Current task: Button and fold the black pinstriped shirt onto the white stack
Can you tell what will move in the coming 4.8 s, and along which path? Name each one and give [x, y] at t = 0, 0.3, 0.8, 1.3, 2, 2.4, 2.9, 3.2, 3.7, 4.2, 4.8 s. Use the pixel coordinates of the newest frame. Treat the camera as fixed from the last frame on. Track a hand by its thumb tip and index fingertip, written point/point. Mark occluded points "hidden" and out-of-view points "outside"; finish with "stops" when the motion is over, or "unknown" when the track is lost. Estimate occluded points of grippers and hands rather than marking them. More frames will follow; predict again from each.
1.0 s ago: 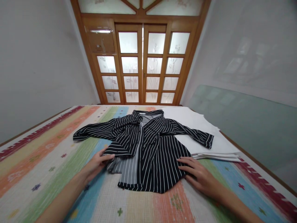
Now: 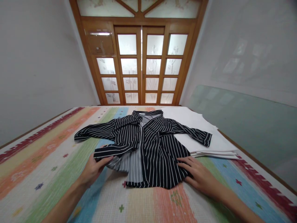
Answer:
black pinstriped shirt: [145, 144] [145, 143] [142, 153] [141, 157] [144, 143] [143, 143] [146, 148] [147, 151] [147, 150] [144, 148] [145, 144]
left hand: [113, 155]/[112, 147] [106, 152]/[107, 140] [84, 168]/[88, 163] [83, 164]/[86, 165] [87, 169]/[93, 152] [100, 157]/[110, 149] [130, 204]/[145, 186] [140, 154]/[137, 157] [139, 133]/[137, 129] [140, 124]/[140, 124] [138, 119]/[141, 117]
right hand: [186, 175]/[177, 167] [192, 159]/[187, 161] [204, 170]/[198, 166] [186, 177]/[185, 180] [195, 160]/[191, 147] [183, 146]/[182, 148] [176, 196]/[172, 198] [166, 171]/[167, 174] [151, 145]/[156, 144] [151, 144]/[151, 143] [158, 119]/[157, 120]

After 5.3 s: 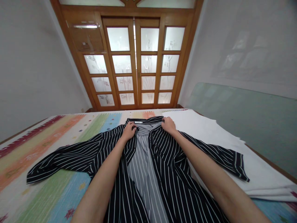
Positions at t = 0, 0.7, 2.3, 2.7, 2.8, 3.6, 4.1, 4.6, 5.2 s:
black pinstriped shirt: [144, 167] [142, 167] [144, 171] [144, 170] [144, 170] [145, 171] stops
left hand: [135, 128]/[137, 128] [134, 126]/[135, 127] [131, 123]/[131, 124] [131, 123]/[132, 123] [133, 124]/[134, 121] stops
right hand: [163, 123]/[162, 120] [142, 126]/[139, 123] [209, 133]/[208, 136] [211, 125]/[214, 124] [215, 125]/[218, 123] [169, 184]/[179, 187] [162, 197]/[165, 182] [151, 170]/[151, 160] [146, 168]/[154, 169]

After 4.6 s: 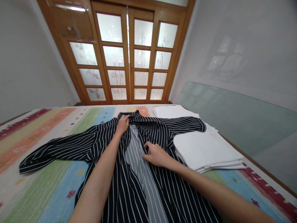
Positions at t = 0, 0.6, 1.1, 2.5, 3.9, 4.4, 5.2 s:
black pinstriped shirt: [138, 160] [138, 160] [139, 158] [137, 166] [137, 178] [137, 184] [136, 179]
right hand: [144, 155]/[143, 148] [139, 154]/[146, 154] [136, 190]/[138, 189] [219, 209]/[203, 190] outside/[203, 208] [236, 214]/[229, 208] [228, 222]/[204, 214]

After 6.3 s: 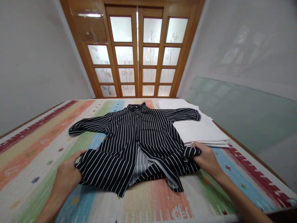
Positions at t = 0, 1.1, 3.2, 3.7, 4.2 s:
black pinstriped shirt: [139, 141] [140, 144] [141, 147] [141, 149] [141, 150]
left hand: [78, 164]/[89, 152] [65, 182]/[76, 170] [91, 202]/[116, 179] [120, 200]/[145, 184] [117, 174]/[120, 181]
right hand: [195, 154]/[194, 154] [215, 172]/[210, 168] [220, 181]/[201, 164] [190, 169]/[180, 169] [198, 173]/[186, 169]

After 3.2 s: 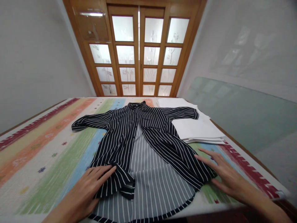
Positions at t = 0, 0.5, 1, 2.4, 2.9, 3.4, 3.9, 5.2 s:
black pinstriped shirt: [141, 142] [140, 144] [139, 146] [141, 142] [141, 138] [142, 141] [142, 139] [139, 135]
left hand: [93, 189]/[116, 169] [120, 188]/[143, 174] [117, 164]/[121, 170] [138, 125]/[137, 121] [138, 116]/[137, 117] [136, 108]/[137, 111] [137, 115]/[138, 114] [137, 111]/[137, 112]
right hand: [213, 173]/[196, 157] [186, 161]/[176, 161] [193, 165]/[182, 162] [164, 205]/[169, 191] [148, 194]/[158, 194] unknown

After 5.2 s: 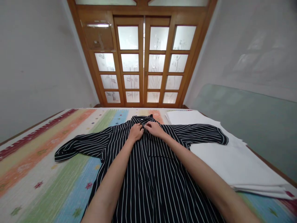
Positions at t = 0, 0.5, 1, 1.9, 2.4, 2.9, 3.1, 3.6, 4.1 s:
left hand: [143, 128]/[143, 129] [139, 126]/[143, 125] [140, 123]/[141, 122] [141, 123]/[141, 120] [142, 123]/[140, 120] [142, 123]/[137, 121] stops
right hand: [145, 126]/[145, 129] [145, 123]/[144, 123] stops

